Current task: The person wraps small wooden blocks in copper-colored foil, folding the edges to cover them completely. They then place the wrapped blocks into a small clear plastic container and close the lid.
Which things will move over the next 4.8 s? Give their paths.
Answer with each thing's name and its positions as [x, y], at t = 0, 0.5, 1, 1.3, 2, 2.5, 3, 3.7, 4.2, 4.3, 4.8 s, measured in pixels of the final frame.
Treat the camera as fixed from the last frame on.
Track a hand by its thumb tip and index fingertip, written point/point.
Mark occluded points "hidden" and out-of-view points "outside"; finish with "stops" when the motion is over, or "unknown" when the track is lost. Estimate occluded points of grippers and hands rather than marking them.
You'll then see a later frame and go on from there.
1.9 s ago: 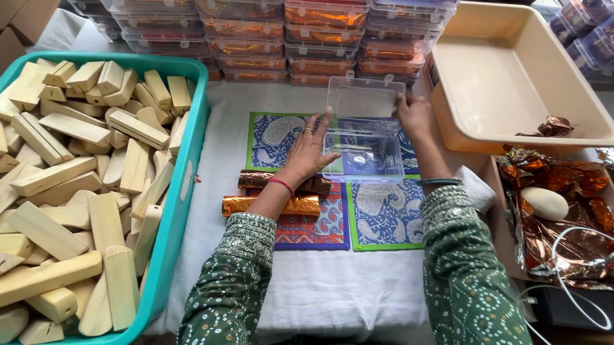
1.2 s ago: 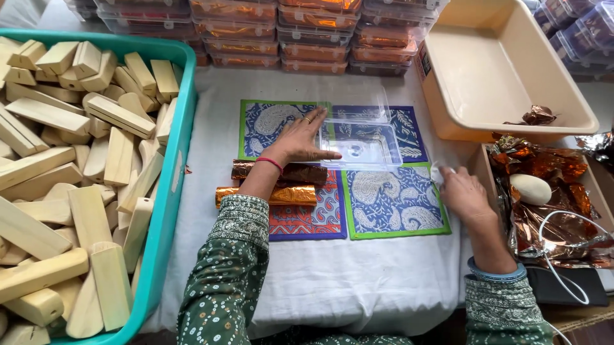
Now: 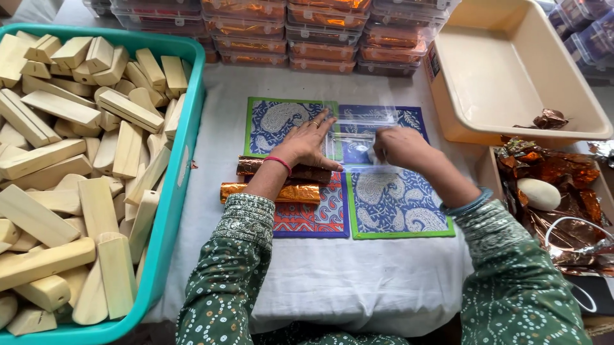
white cloth: [375, 154] [377, 153] [428, 199] [485, 186] stops
dark copper foil-wrapped block: [286, 171] [286, 171] [286, 171] [286, 171] [278, 167] [280, 168] [289, 157] [372, 128] [376, 134] [376, 136] [376, 140]
left hand: [339, 174]/[333, 117] [341, 170]/[331, 115] [339, 170]/[329, 114] [342, 152]/[329, 106] [220, 108]/[232, 98] [226, 108]/[237, 102] [211, 110]/[228, 98] [317, 143]/[308, 112] [341, 115]/[335, 104] [341, 115]/[336, 106] [345, 155]/[346, 116]
right hand: [383, 151]/[378, 155] [380, 156]/[377, 158] [439, 177]/[433, 179] [398, 175]/[395, 166] [285, 167]/[283, 154] [285, 173]/[284, 157] [298, 161]/[294, 148] [377, 132]/[371, 119] [377, 141]/[372, 129] [378, 142]/[373, 129] [380, 145]/[373, 132]

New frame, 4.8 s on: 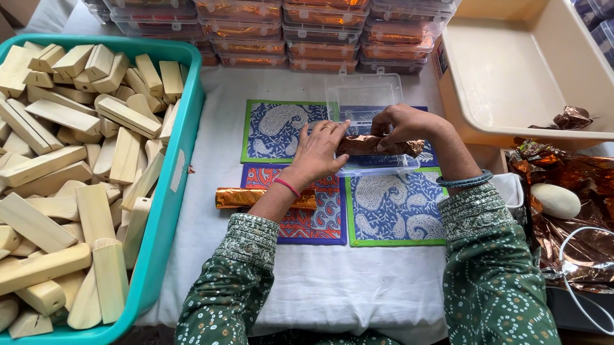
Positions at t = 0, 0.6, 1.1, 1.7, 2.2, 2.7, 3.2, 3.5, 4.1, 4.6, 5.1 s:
clear plastic container with hinged lid: [369, 137] [368, 136] [368, 135] [369, 133] [369, 133] [369, 136] [365, 133] [367, 132] [367, 131] [364, 129] [357, 131]
dark copper foil-wrapped block: [377, 146] [385, 147] [380, 144] [380, 143] [375, 141] [372, 144] [359, 142] [367, 144] [370, 142] [365, 139] [357, 137]
left hand: [346, 160]/[347, 121] [369, 146]/[368, 125] [367, 144]/[366, 122] [366, 142]/[364, 125] [368, 142]/[362, 132] [346, 150]/[351, 138] [325, 136]/[331, 120] [342, 166]/[329, 131] [342, 165]/[327, 131] [340, 165]/[327, 136] [328, 147]/[313, 118]
right hand: [381, 151]/[375, 137] [380, 146]/[373, 132] [404, 151]/[403, 132] [409, 129]/[408, 123] [402, 143]/[401, 135] [399, 152]/[398, 146] [374, 147]/[367, 137] [337, 144]/[335, 134] [336, 143]/[333, 133] [398, 150]/[398, 138] [383, 136]/[384, 131]

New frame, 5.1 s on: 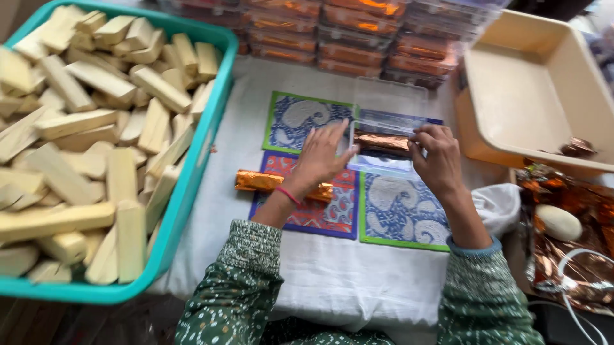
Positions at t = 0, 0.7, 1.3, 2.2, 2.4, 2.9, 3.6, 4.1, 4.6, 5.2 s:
orange foil-wrapped block: [284, 186] [287, 186] [343, 160] [398, 160] [398, 162] [398, 164] [397, 162] [389, 160] stops
left hand: [355, 148]/[343, 118] [241, 109]/[242, 102] [280, 120]/[281, 107] [365, 131]/[366, 124] [368, 143]/[371, 131] [377, 170]/[374, 145] [377, 174]/[378, 155] [371, 173]/[368, 143] [365, 179]/[357, 155] [365, 173]/[357, 134]
right hand: [409, 145]/[410, 140] [290, 186]/[297, 178] [352, 168]/[347, 152] [400, 160]/[393, 148] [399, 163]/[395, 153] [395, 166]/[390, 156] [440, 173]/[427, 173] [430, 173]/[418, 168] [427, 172]/[417, 168] [423, 161]/[419, 155]

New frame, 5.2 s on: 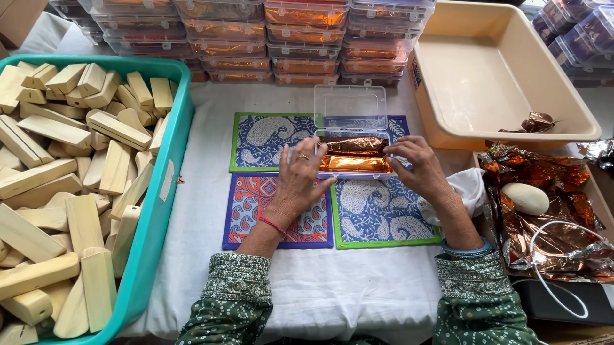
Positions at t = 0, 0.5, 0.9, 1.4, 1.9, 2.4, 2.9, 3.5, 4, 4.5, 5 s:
clear plastic container with hinged lid: [353, 143] [351, 141] [350, 141] [352, 141] [354, 142] [354, 141] [352, 143] [328, 147] [326, 158] stops
dark copper foil-wrapped block: [354, 146] [354, 146] [354, 146] [354, 146] [354, 146] [354, 146] [354, 146] [323, 150] stops
orange foil-wrapped block: [355, 165] [352, 163] [347, 163] [351, 164] [355, 163] [355, 163] [355, 163] [326, 169] stops
left hand: [336, 181]/[321, 145] [327, 181]/[319, 144] [326, 182]/[318, 144] [326, 182]/[319, 146] [338, 178]/[329, 138] [338, 178]/[322, 148] [327, 187]/[317, 141] [300, 184]/[287, 152] [287, 163]/[288, 143] [310, 189]/[296, 156] [312, 191]/[307, 159]
right hand: [390, 160]/[385, 155] [368, 172]/[364, 161] [332, 146]/[337, 136] [324, 145]/[328, 138] [387, 147]/[386, 142] [388, 151]/[385, 143] [391, 147]/[389, 143] [374, 105]/[370, 101] [366, 154]/[363, 150] [361, 160]/[360, 151] [347, 194]/[342, 161]

